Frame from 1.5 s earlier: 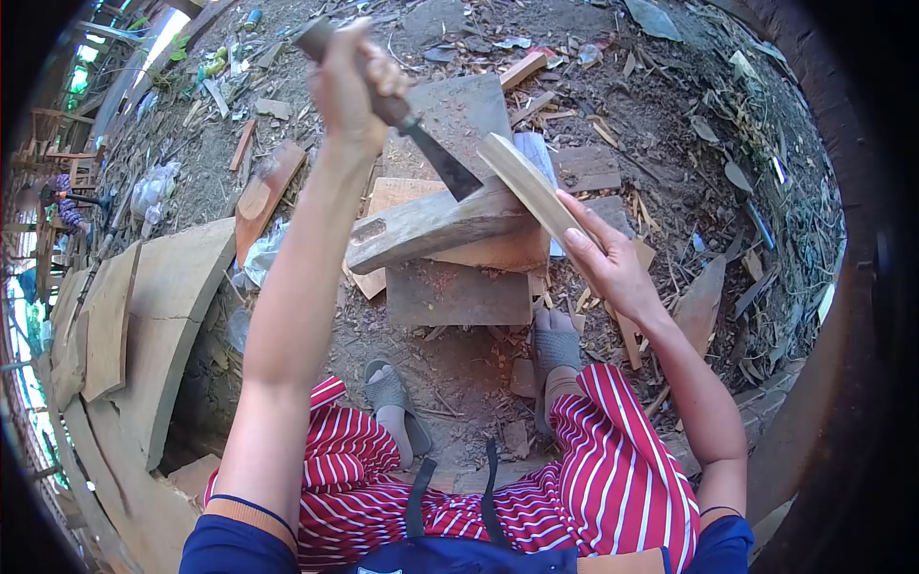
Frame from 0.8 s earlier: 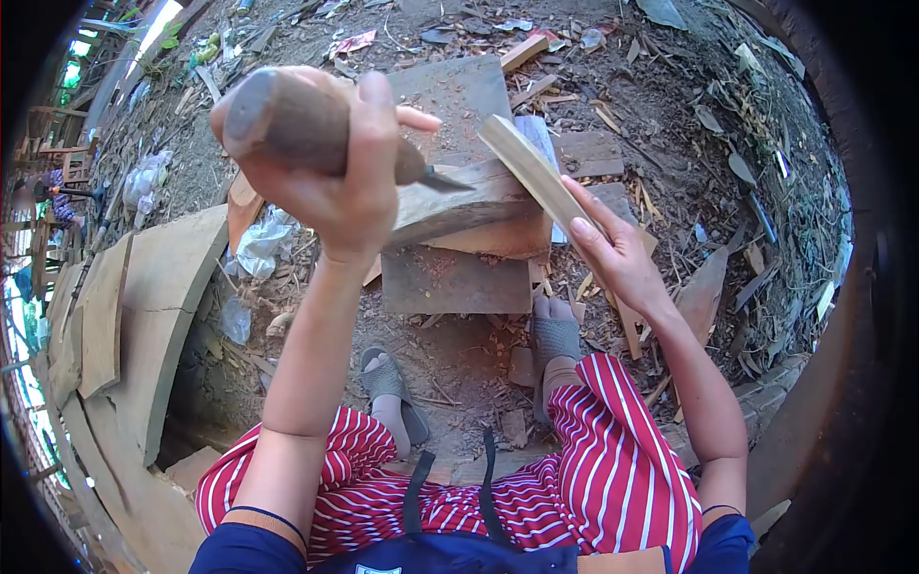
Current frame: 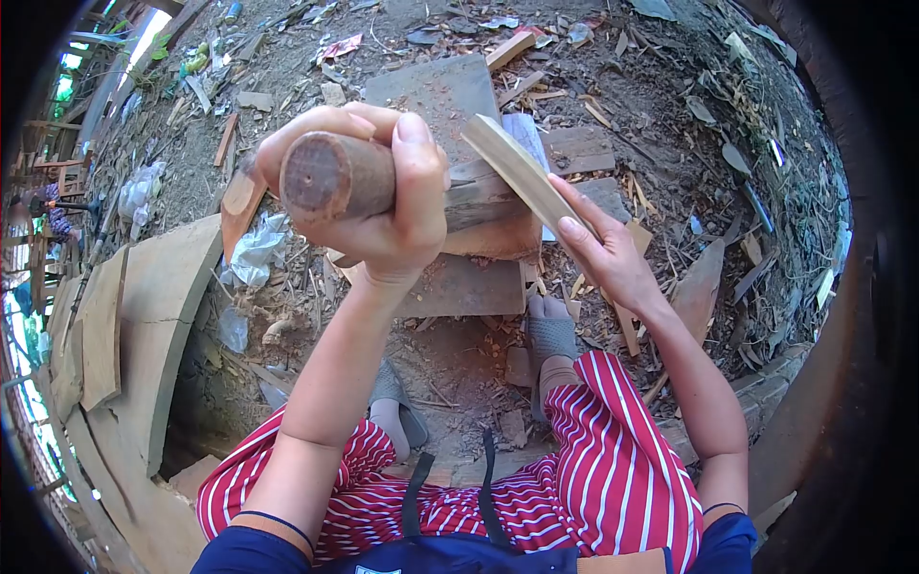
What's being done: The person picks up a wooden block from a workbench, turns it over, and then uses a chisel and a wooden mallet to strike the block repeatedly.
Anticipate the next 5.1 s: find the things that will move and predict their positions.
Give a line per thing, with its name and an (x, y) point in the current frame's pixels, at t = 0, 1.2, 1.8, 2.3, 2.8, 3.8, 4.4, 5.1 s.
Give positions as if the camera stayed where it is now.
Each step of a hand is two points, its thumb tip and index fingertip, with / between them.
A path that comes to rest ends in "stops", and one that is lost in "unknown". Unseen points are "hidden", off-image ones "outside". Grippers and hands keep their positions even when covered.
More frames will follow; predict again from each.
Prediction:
wooden-handled chisel: (352, 178) (374, 108) (376, 94) (416, 168) (407, 147) (405, 182) (490, 295) (408, 113)
pale wooden stick mallet: (528, 179) (531, 181) (529, 183) (572, 81) hidden (507, 17) (519, 181) (543, 179)
left hand: (401, 119)/(337, 113) (423, 58)/(386, 63) (424, 60)/(383, 58) (454, 116)/(420, 125) (469, 118)/(422, 109) (473, 145)/(457, 155) (560, 349)/(524, 355) (498, 78)/(472, 106)
right hand: (564, 220)/(555, 179) (566, 223)/(556, 181) (564, 224)/(556, 179) (621, 172)/(614, 95) unknown

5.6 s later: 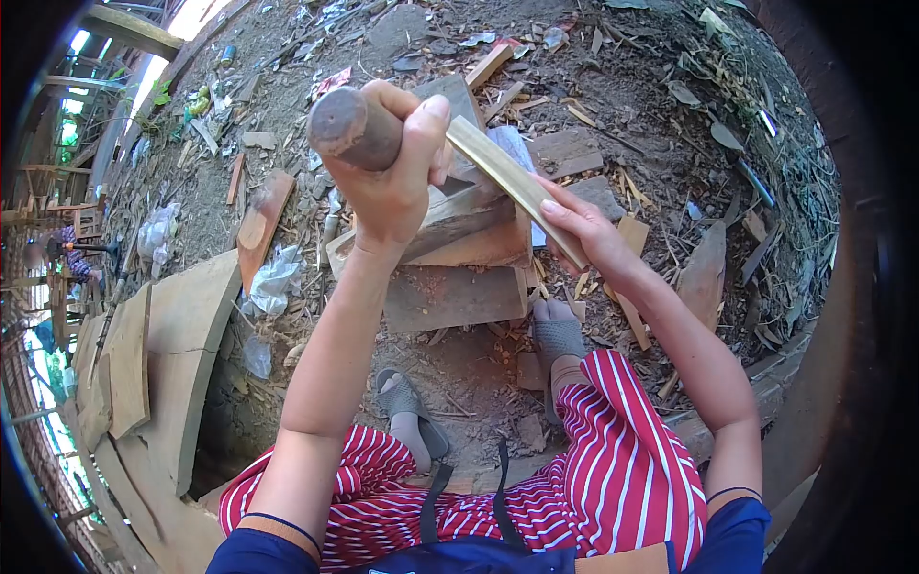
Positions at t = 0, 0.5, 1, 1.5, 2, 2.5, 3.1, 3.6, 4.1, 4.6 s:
wooden-handled chisel: (365, 133) (372, 139) (372, 146) (386, 154) (390, 121) (391, 149) (456, 223) (495, 272) (327, 160) (332, 147)
pale wooden stick mallet: (517, 184) (520, 185) (520, 185) (521, 187) outside (290, 109) (325, 149) (495, 185) (507, 183) (506, 186)
left hand: (440, 102)/(417, 131) (444, 106)/(424, 134) (442, 112)/(424, 138) (455, 121)/(437, 147) (445, 103)/(428, 125) (442, 96)/(438, 103) (443, 112)/(436, 126) (572, 316)/(545, 329) (288, 93)/(291, 117) (202, 109)/(266, 84)
right hand: (545, 203)/(527, 181) (547, 205)/(527, 182) (546, 202)/(528, 180) (546, 203)/(529, 180) outside (461, 175)/(369, 74) (493, 226)/(409, 94) (534, 223)/(523, 179) (540, 212)/(530, 177) (540, 213)/(528, 180)

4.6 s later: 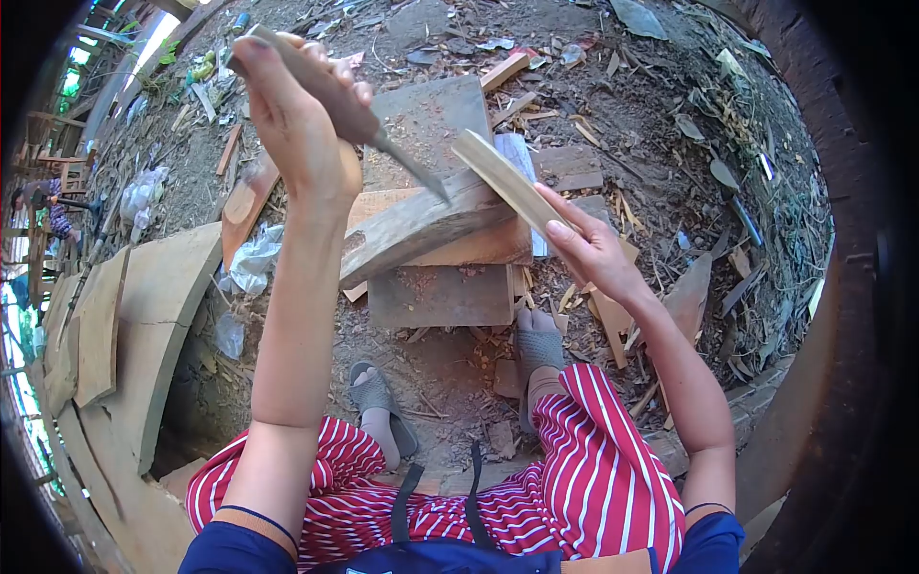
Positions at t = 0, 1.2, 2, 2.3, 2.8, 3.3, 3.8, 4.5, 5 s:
wooden-handled chisel: (362, 125) (386, 125) (391, 116) (391, 115) (390, 118) (378, 108) (383, 126) (383, 107) (389, 105)
pale wooden stick mallet: (517, 194) (516, 192) (514, 192) (514, 192) (513, 190) outside (307, 45) (494, 177) (504, 193)
left hand: (233, 57)/(302, 46) (248, 55)/(363, 66) (272, 27)/(376, 50) (282, 14)/(369, 39) (296, 25)/(366, 46) (396, 40)/(389, 61) (407, 58)/(396, 75) (391, 39)/(389, 68) (382, 31)/(374, 48)
right hand: (549, 225)/(538, 191) (550, 229)/(539, 191) (549, 231)/(540, 192) (550, 230)/(541, 191) (548, 229)/(542, 187) outside (387, 64)/(387, 16) (533, 218)/(529, 179) (538, 236)/(533, 195)

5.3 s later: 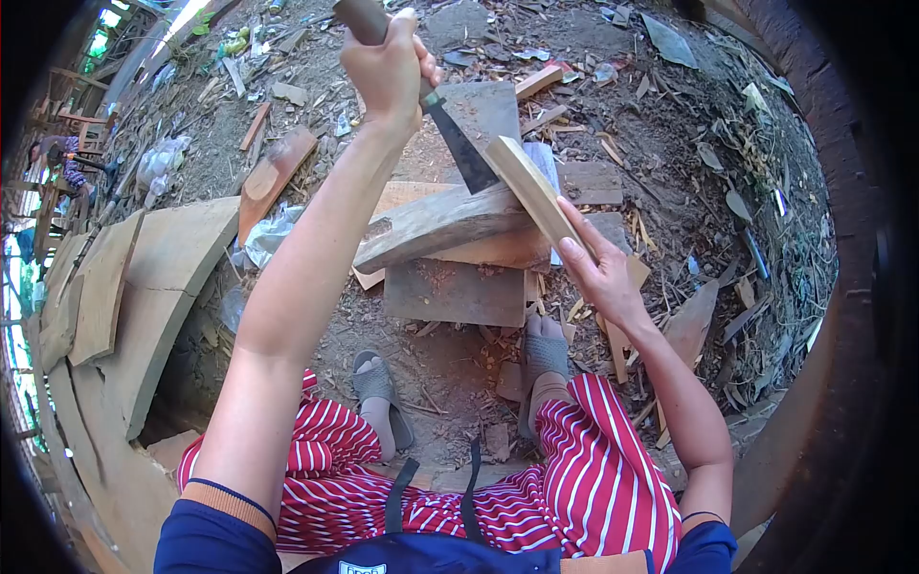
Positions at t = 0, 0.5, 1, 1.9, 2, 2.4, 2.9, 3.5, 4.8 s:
wooden-handled chisel: (425, 95) (453, 96) (458, 93) (457, 96) (457, 97) (454, 100) (442, 87) (170, 229) (272, 197)
pale wooden stick mallet: (537, 198) (539, 196) (539, 198) (538, 197) (536, 197) (536, 197) (535, 198) (542, 170) (565, 196)
left hand: (419, 15)/(405, 26) (470, 23)/(456, 39) (474, 21)/(460, 35) (462, 10)/(455, 36) (462, 8)/(455, 36) (468, 23)/(460, 50) (468, 40)/(439, 23) (125, 155)/(128, 138) (280, 120)/(267, 121)
right hand: (565, 241)/(564, 204) (567, 240)/(563, 203) (567, 240)/(564, 203) (567, 241)/(564, 204) (566, 242)/(564, 204) (568, 242)/(565, 204) (566, 245)/(564, 198) (576, 204)/(568, 169) (608, 261)/(592, 267)

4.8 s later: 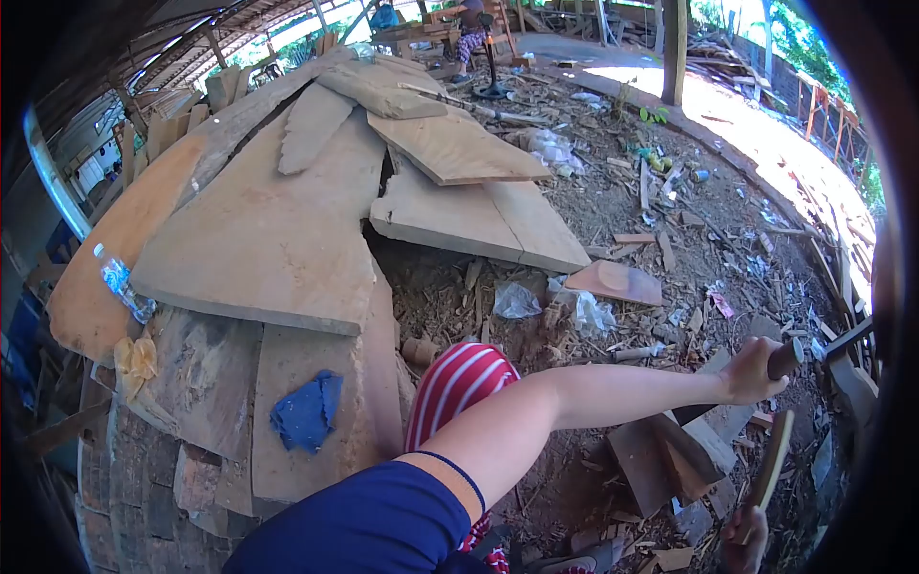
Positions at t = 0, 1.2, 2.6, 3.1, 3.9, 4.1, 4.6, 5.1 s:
wooden-handled chisel: (747, 380) (767, 403) (652, 413) (683, 416) (755, 406) (753, 407) (752, 405) (708, 443)
pale wooden stick mallet: (768, 471) (739, 500) (720, 467) (730, 470) (724, 500) (723, 500) (722, 502) (701, 504)
grey mortised wooden block: (704, 443) (704, 443) (709, 438) (724, 449) stops
flat orange-brown board: (685, 471) (685, 471) (700, 462) (707, 460) stops
left hand: (780, 380)/(774, 369) (801, 373)/(792, 377) (668, 456)/(687, 424) (690, 441)/(709, 425) (792, 375)/(778, 386) (791, 376)/(778, 384) (789, 374)/(776, 383) (710, 465)/(733, 441)
right hand: (758, 500)/(748, 501) (738, 517)/(724, 513) (702, 482)/(704, 482) (713, 484)/(713, 483) (708, 512)/(713, 509) (706, 513)/(712, 511) (706, 512)/(710, 511) (696, 504)/(686, 503)

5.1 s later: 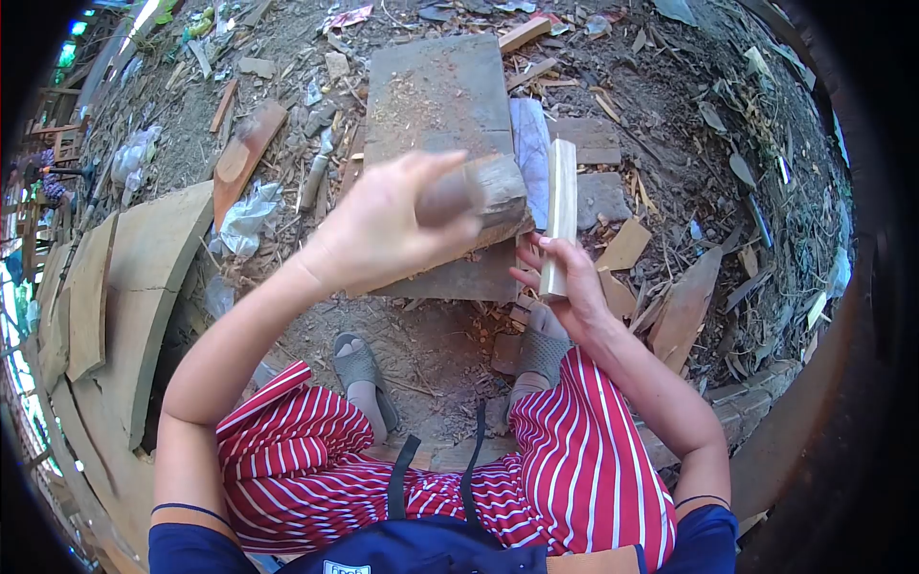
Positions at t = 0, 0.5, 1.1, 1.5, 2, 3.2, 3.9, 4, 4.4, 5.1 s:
wooden-handled chisel: (416, 212) (329, 238) (333, 232) (299, 105) (323, 66) (311, 79) (314, 76) (311, 77) (314, 77) (310, 83)
pale wooden stick mallet: (560, 218) (541, 159) (545, 154) (559, 151) (588, 169) (575, 177) (574, 181) (576, 182) (568, 173) (567, 173)
grey mortised wooden block: (485, 198) (426, 168) (415, 162) (404, 180) stops
flat orange-brown board: (481, 238) (421, 224) (431, 214) stops
left hand: (465, 226)/(461, 148) (399, 223)/(390, 151) (406, 214)/(374, 156) (343, 12)/(324, 37) outside/(270, 15) (246, 16)/(244, 35) (249, 13)/(260, 34) (251, 12)/(261, 35) (254, 4)/(264, 31) (256, 19)/(259, 41)
right hand: (545, 239)/(542, 230) (523, 149)/(511, 153) (523, 176)/(523, 171) (542, 192)/(554, 177) (569, 205)/(592, 187) (561, 216)/(571, 200) (562, 219)/(572, 204) (563, 219)/(573, 203) (556, 214)/(566, 197) (555, 211)/(567, 193)

